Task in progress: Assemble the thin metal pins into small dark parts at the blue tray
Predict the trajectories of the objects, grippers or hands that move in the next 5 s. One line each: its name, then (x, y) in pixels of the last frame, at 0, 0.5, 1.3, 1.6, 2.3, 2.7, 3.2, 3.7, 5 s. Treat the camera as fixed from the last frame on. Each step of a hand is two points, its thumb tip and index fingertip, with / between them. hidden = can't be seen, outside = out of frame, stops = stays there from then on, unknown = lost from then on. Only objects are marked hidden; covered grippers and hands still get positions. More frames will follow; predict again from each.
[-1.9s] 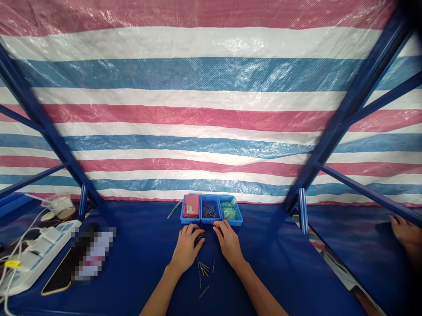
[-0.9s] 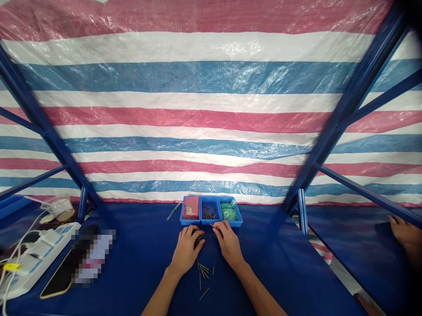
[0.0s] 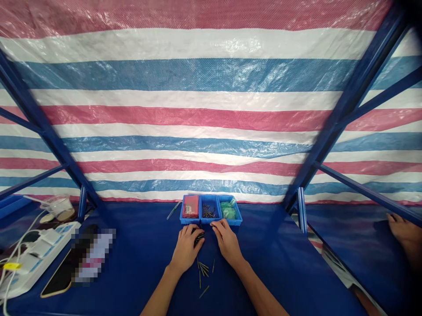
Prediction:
right hand: (217, 227)/(210, 224) (214, 227)/(209, 226) (215, 227)/(208, 225) (214, 229)/(208, 228) (214, 228)/(210, 230) (215, 227)/(209, 225) (214, 228)/(214, 228) (216, 222)/(216, 229) (208, 236)/(208, 240)

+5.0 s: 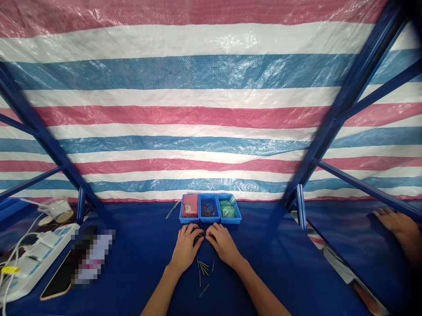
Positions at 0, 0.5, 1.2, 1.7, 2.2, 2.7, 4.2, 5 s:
right hand: (208, 235)/(208, 239) (208, 235)/(208, 239) (206, 235)/(204, 240) (206, 235)/(205, 239) (206, 234)/(206, 238) (207, 235)/(206, 240) (211, 233)/(207, 236) (213, 227)/(210, 231)

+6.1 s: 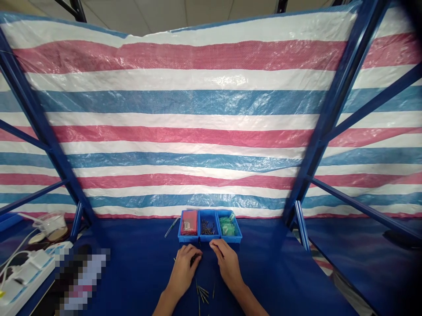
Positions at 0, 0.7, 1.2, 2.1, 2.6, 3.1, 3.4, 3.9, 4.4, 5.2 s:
thin metal pin: (212, 245) (209, 247) (209, 246) (209, 248) (206, 250) (209, 245) (208, 245) (206, 253) stops
right hand: (214, 244)/(209, 247) (209, 247)/(214, 256) (211, 246)/(206, 245) (211, 247)/(206, 249) (209, 249)/(205, 251) (213, 245)/(207, 247) (214, 250)/(204, 245) (210, 249)/(206, 255) (212, 249)/(212, 257) (211, 252)/(210, 258)

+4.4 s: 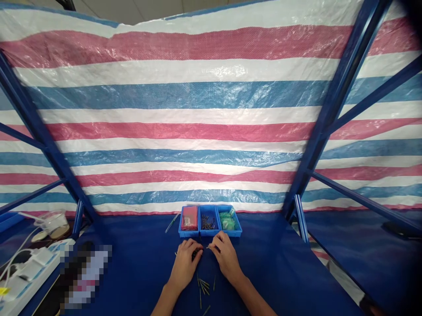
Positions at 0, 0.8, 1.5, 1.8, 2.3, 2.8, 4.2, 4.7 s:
thin metal pin: (208, 248) (209, 247) (210, 243) (215, 235) (217, 234) (220, 233) hidden hidden
left hand: (202, 248)/(205, 250) (202, 248)/(205, 250) (202, 249)/(205, 250) (202, 249)/(204, 250) (202, 248)/(205, 250) (202, 249)/(204, 249) (199, 247)/(202, 240) (200, 247)/(201, 241)
right hand: (212, 242)/(212, 250) (211, 245)/(210, 251) (210, 240)/(212, 249) (215, 235)/(217, 248) (217, 233)/(215, 239) (218, 231)/(216, 238) (206, 248)/(201, 243) (208, 245)/(203, 242)

